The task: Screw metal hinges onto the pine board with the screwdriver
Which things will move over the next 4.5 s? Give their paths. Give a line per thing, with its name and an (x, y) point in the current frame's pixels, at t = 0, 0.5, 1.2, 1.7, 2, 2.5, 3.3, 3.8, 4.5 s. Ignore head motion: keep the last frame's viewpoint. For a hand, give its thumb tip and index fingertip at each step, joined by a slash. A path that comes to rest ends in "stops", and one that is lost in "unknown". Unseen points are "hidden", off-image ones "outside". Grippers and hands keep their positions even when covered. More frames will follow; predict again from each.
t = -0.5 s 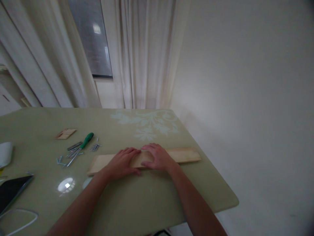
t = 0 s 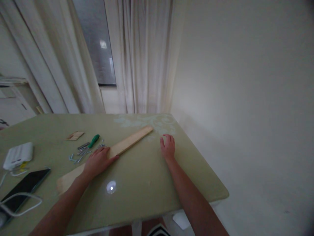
long pine board: (112, 153) (101, 155) (101, 155) (101, 155) (101, 155) (101, 155) (100, 156) (106, 157) (147, 179)
left hand: (118, 154)/(110, 149) (130, 150)/(129, 149) (128, 146)/(126, 155) (134, 153)/(131, 150) (135, 157)/(132, 152) (135, 157)/(133, 152) (117, 154)/(118, 143) (110, 159)/(106, 151) (141, 190)/(142, 173)

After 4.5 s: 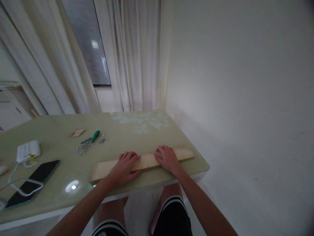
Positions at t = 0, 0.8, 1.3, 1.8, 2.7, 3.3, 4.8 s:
long pine board: (145, 162) (142, 169) (142, 168) (143, 168) (145, 154) stops
left hand: (140, 169)/(140, 158) (105, 139)/(103, 141) (104, 143)/(104, 144) (107, 145)/(106, 141) (100, 148)/(98, 146) (95, 146)/(94, 146) (135, 133)/(138, 135)
right hand: (156, 153)/(157, 152) (159, 157)/(160, 158) (159, 157)/(160, 157) (159, 157)/(160, 157) (158, 144)/(159, 145) (158, 144)/(158, 145) (142, 137)/(138, 137)

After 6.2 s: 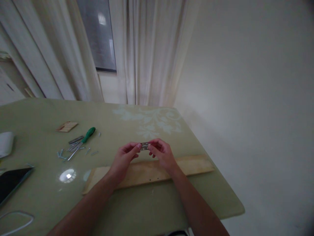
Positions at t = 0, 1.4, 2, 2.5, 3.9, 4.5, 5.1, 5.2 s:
green-handled screwdriver: (84, 140) (84, 140) (84, 140) (84, 140) (174, 178) (176, 180) (189, 174) (198, 175)
small metal hinge: (145, 146) (152, 195) (151, 196) (150, 198) hidden hidden hidden hidden
left hand: (142, 145)/(141, 146) (154, 183)/(153, 179) (151, 183)/(152, 179) (140, 148)/(140, 147) (173, 182)/(171, 182) (88, 154)/(88, 157) (113, 156)/(113, 156) (121, 160)/(121, 159)
right hand: (148, 146)/(148, 143) (158, 175)/(160, 175) (160, 183)/(159, 179) (160, 182)/(161, 177) (183, 176)/(180, 183) (183, 175)/(180, 181) (197, 174)/(190, 173) (200, 177)/(194, 171)

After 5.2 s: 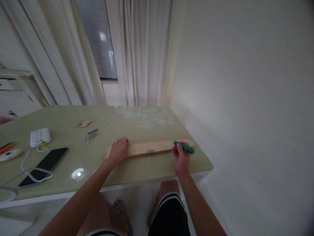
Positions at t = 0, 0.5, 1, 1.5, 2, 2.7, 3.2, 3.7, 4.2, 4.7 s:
long pine board: (150, 148) (149, 151) (148, 158) stops
green-handled screwdriver: (179, 144) (163, 145) (168, 146) (156, 149) (160, 147) (161, 161) (156, 152) (157, 150) (159, 154) (159, 154)
small metal hinge: (151, 151) (151, 151) (151, 151) (151, 151) (151, 151) (151, 165) (147, 160) (148, 162) (148, 159) (148, 158)
small silver screw: hidden (132, 142) (131, 146) (131, 150) (131, 150) (130, 148) hidden hidden hidden hidden
left hand: (126, 143)/(127, 143) (128, 145)/(129, 145) (127, 153)/(127, 154) (128, 152)/(128, 154) (128, 153)/(128, 155) (127, 149)/(128, 150) (141, 160)/(144, 162) (143, 171)/(147, 171) (141, 170)/(147, 170) (141, 169)/(146, 168)
right hand: (178, 143)/(177, 143) (159, 147)/(159, 143) (164, 146)/(163, 151) (153, 149)/(158, 157) (160, 150)/(158, 149) (156, 171)/(155, 171) (154, 164)/(152, 162) (152, 162)/(153, 158) (153, 165)/(153, 163) (153, 165)/(153, 164)

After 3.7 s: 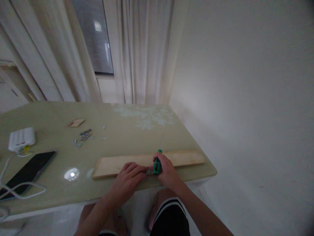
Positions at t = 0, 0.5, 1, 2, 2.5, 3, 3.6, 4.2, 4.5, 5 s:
green-handled screwdriver: (159, 156) (161, 161) (161, 162) (162, 162) (162, 161) (168, 156) (165, 157) (153, 154) (153, 152) (153, 151)
small metal hinge: (149, 172) (150, 168) (149, 167) (150, 167) stops
left hand: (142, 177)/(146, 177) (140, 176)/(146, 177) (140, 176)/(146, 174) (140, 175)/(146, 175) (141, 176)/(146, 177) (139, 175)/(145, 177) (139, 175)/(146, 176) (142, 175)/(145, 176) (139, 164)/(141, 165) (145, 162)/(148, 159)
right hand: (152, 167)/(153, 163) (153, 170)/(153, 169) (153, 171)/(153, 170) (154, 170)/(154, 169) (154, 170)/(154, 169) (169, 153)/(168, 153) (161, 148)/(165, 155) (145, 149)/(151, 154) (144, 146)/(147, 152) (145, 145)/(148, 152)

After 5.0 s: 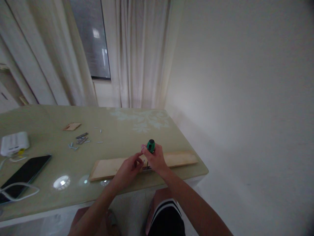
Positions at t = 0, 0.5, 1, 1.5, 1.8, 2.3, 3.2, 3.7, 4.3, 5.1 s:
green-handled screwdriver: (150, 151) (152, 153) (151, 152) (152, 149) (148, 150) (144, 152) (145, 152) (146, 156) (142, 154) (143, 153)
left hand: (142, 163)/(144, 160) (143, 166)/(144, 167) (144, 168)/(143, 170) (143, 167)/(144, 164) (143, 167)/(143, 167) (143, 167)/(143, 167) (145, 165)/(144, 167) (146, 166)/(145, 170) stops
right hand: (142, 146)/(144, 153) (144, 146)/(147, 154) (143, 147)/(145, 149) (146, 139)/(150, 133) (141, 143)/(144, 137) (140, 144)/(138, 142) (141, 155)/(147, 146) (138, 153)/(144, 146) (140, 159)/(139, 150) (144, 156)/(141, 149)

